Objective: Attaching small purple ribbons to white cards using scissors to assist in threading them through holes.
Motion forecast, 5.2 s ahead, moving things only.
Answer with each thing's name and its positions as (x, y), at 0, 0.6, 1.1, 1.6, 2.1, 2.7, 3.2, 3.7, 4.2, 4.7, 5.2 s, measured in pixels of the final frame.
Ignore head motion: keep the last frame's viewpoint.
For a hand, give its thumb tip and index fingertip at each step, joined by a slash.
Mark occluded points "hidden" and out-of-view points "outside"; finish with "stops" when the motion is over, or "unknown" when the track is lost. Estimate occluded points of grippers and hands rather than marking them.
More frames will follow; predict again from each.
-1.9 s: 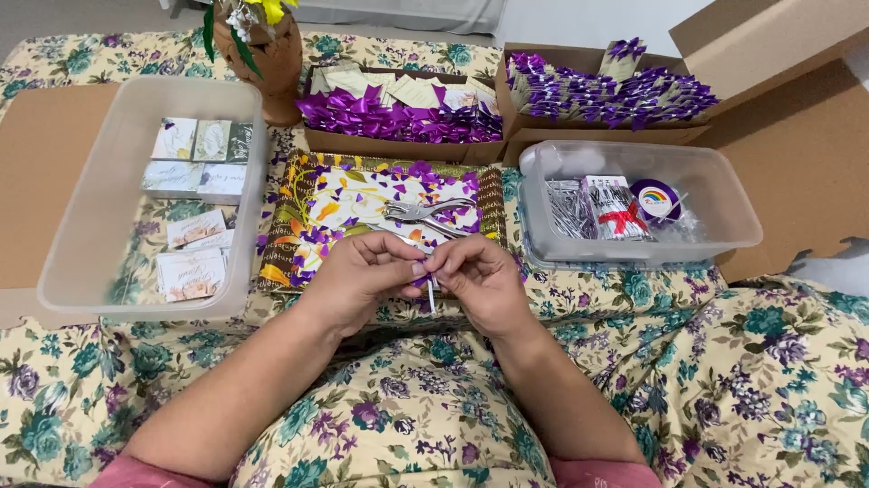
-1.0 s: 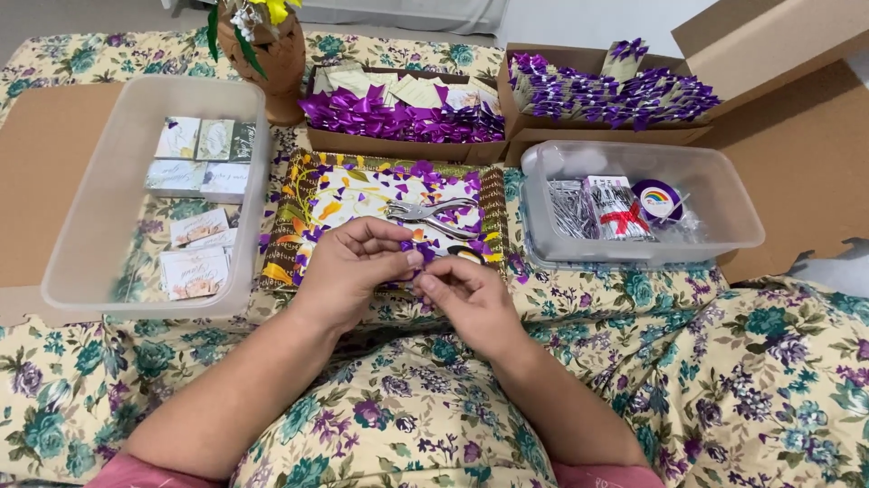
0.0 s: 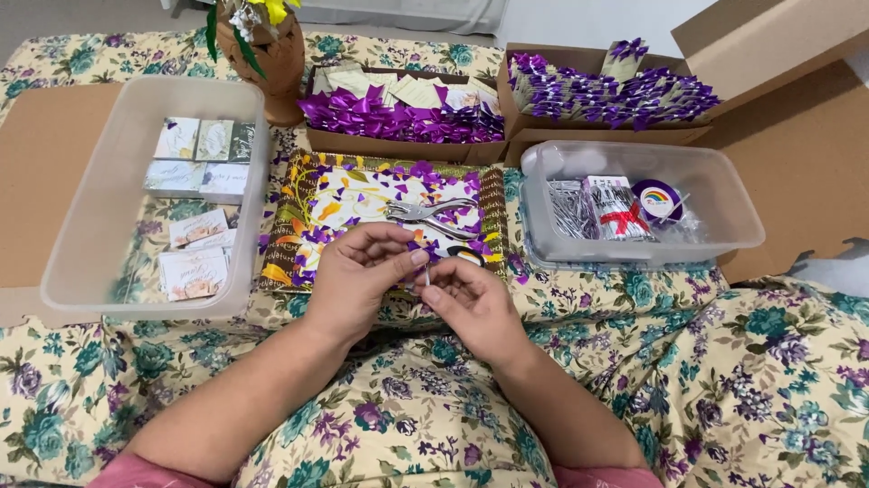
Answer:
small purple ribbon bow with silver twist tie: (425, 256) (425, 258) (426, 258) (430, 262) (438, 266) (446, 277) (463, 283) (449, 284) (446, 279) (438, 273) (422, 276)
left hand: (427, 255)/(414, 235) (419, 260)/(414, 230) (422, 262)/(413, 228) (430, 270)/(412, 215) (434, 277)/(417, 215) (434, 280)/(442, 238) (441, 297)/(449, 229) (444, 296)/(435, 212) (445, 294)/(430, 213) (442, 273)/(441, 245) (432, 272)/(438, 266)
right hand: (422, 292)/(420, 282) (443, 281)/(438, 284) (421, 290)/(421, 294) (428, 300)/(427, 301) (448, 277)/(449, 264) (457, 273)/(453, 267) (455, 279)/(454, 280) (453, 283)/(451, 282) (462, 280)/(449, 284) (441, 292)/(441, 290) (451, 289)/(445, 288)

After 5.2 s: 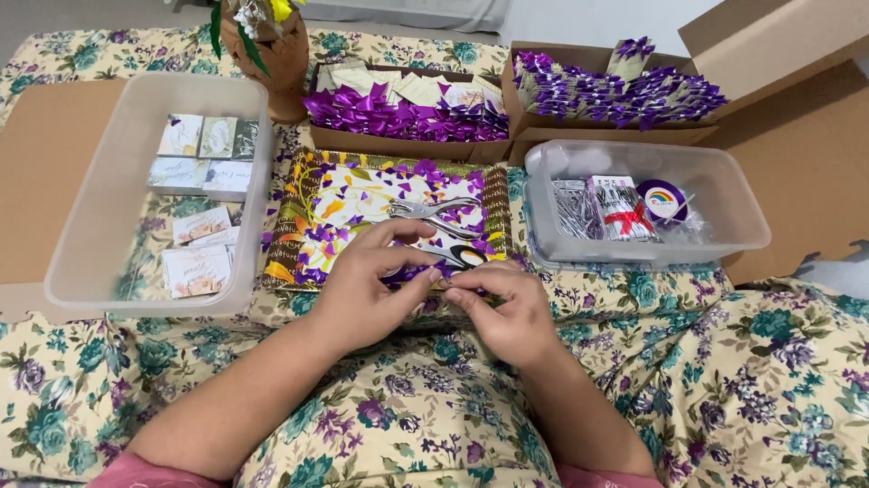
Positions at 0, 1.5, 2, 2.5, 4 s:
small purple ribbon bow with silver twist tie: (424, 275) (437, 278) (434, 285) (441, 287) (442, 277)
left hand: (434, 270)/(439, 265) (426, 287)/(429, 274) (417, 279)/(433, 276) (430, 288)/(436, 286) (428, 280)/(435, 274)
right hand: (452, 289)/(446, 287) (441, 304)/(439, 304) (452, 295)/(450, 293) (457, 299)/(454, 297) (444, 296)/(448, 284)

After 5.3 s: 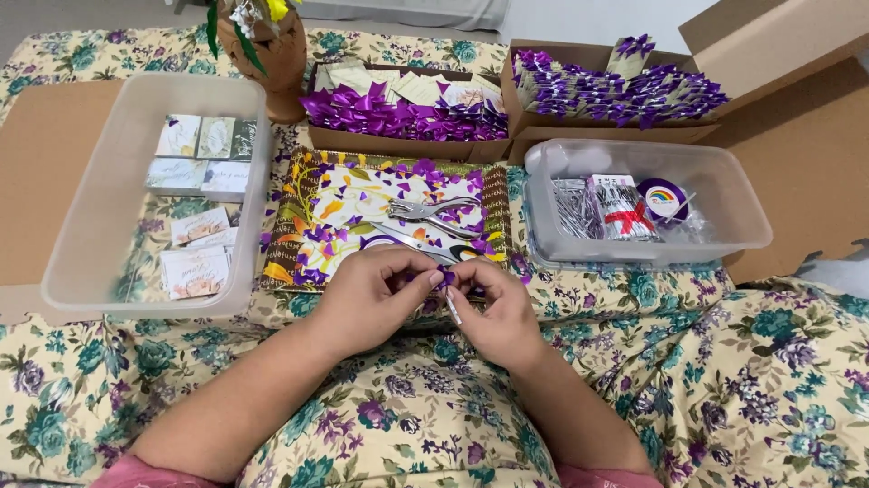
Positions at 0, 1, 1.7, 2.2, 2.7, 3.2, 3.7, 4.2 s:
small purple ribbon bow with silver twist tie: (445, 278) (437, 271) (428, 274) (433, 267) (440, 288) (459, 312) (458, 306) (443, 292)
left hand: (432, 280)/(439, 277) (419, 284)/(421, 283) (406, 244)/(429, 251) (417, 266)/(421, 264) (432, 295)/(433, 292) (438, 312)/(443, 310) (433, 308)/(439, 304) (426, 288)/(435, 277)
right hand: (445, 290)/(444, 288) (440, 288)/(440, 286) (436, 286)/(433, 291) (464, 267)/(454, 255) (440, 294)/(439, 293) (463, 291)/(452, 285) (461, 287)/(446, 284) (449, 291)/(438, 281)

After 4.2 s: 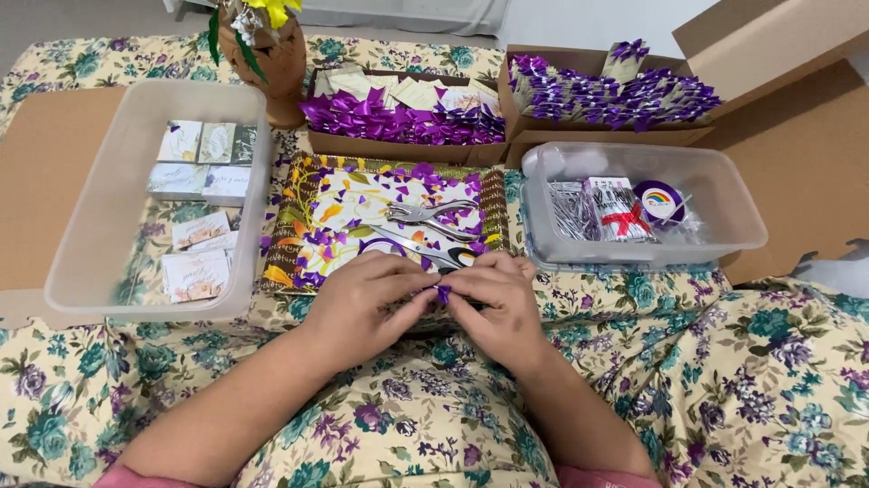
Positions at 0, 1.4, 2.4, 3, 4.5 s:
small purple ribbon bow with silver twist tie: (443, 293) (437, 274) (445, 254) (475, 244) hidden
small white card with floral print: (196, 277) (196, 277) (196, 277) (196, 277) (209, 261)
left hand: (425, 289)/(435, 278) (422, 285)/(426, 277) (342, 240)/(352, 224) (206, 230)/(198, 228) (192, 271)/(211, 245)
right hand: (448, 292)/(437, 282) (437, 293)/(438, 290) (450, 268)/(451, 260) (484, 250)/(482, 230) (460, 229)/(468, 205)

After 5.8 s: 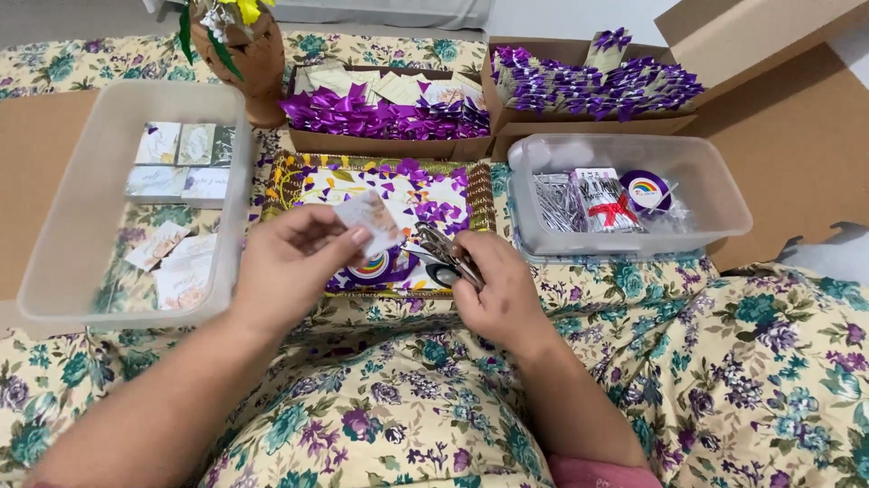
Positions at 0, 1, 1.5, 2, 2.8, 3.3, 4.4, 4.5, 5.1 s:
small white card with floral print: (368, 222) (389, 232) (392, 232) (349, 230) (384, 239) (384, 240) (401, 255) stops
silver metal hole punch: (448, 253) (438, 266) (442, 265) (437, 225) (410, 213) stops
left hand: (362, 239)/(356, 226) (382, 239)/(375, 237) (385, 241)/(379, 236) (355, 230)/(345, 207) (372, 240)/(367, 217) (371, 240)/(367, 218) (392, 254)/(389, 233) stops
right hand: (466, 270)/(450, 249) (461, 274)/(442, 260) (463, 269)/(446, 260) (447, 244)/(457, 219) (401, 251)/(408, 246) (406, 248)/(408, 246) (445, 234)/(431, 224) stops

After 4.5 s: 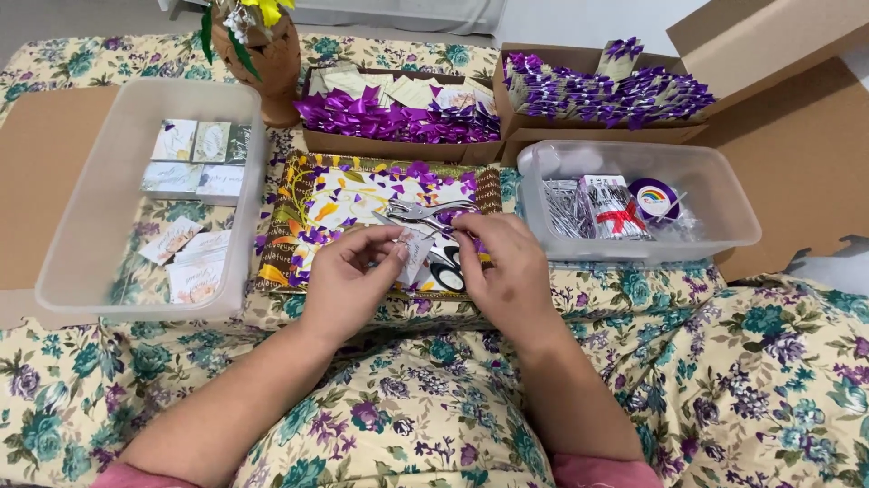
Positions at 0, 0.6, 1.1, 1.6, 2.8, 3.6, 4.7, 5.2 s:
small purple ribbon bow with silver twist tie: (455, 232) (451, 234) (442, 246) (436, 247) (428, 247) (432, 252) (426, 257) (424, 255)
small white card with floral print: (413, 255) (415, 260) (416, 264) (420, 269) (424, 274) (424, 269) (422, 287) (420, 291)
left hand: (405, 254)/(402, 233) (407, 257)/(404, 237) (409, 261)/(407, 240) (416, 266)/(414, 244) (416, 267)/(416, 247) (417, 254)/(414, 245) (420, 271)/(418, 259) (421, 263)/(419, 263)
right hand: (461, 233)/(450, 223) (456, 233)/(445, 224) (462, 252)/(438, 239) (442, 250)/(436, 229) (440, 245)/(436, 229) (439, 276)/(436, 237) (440, 267)/(462, 211) (438, 270)/(431, 258)

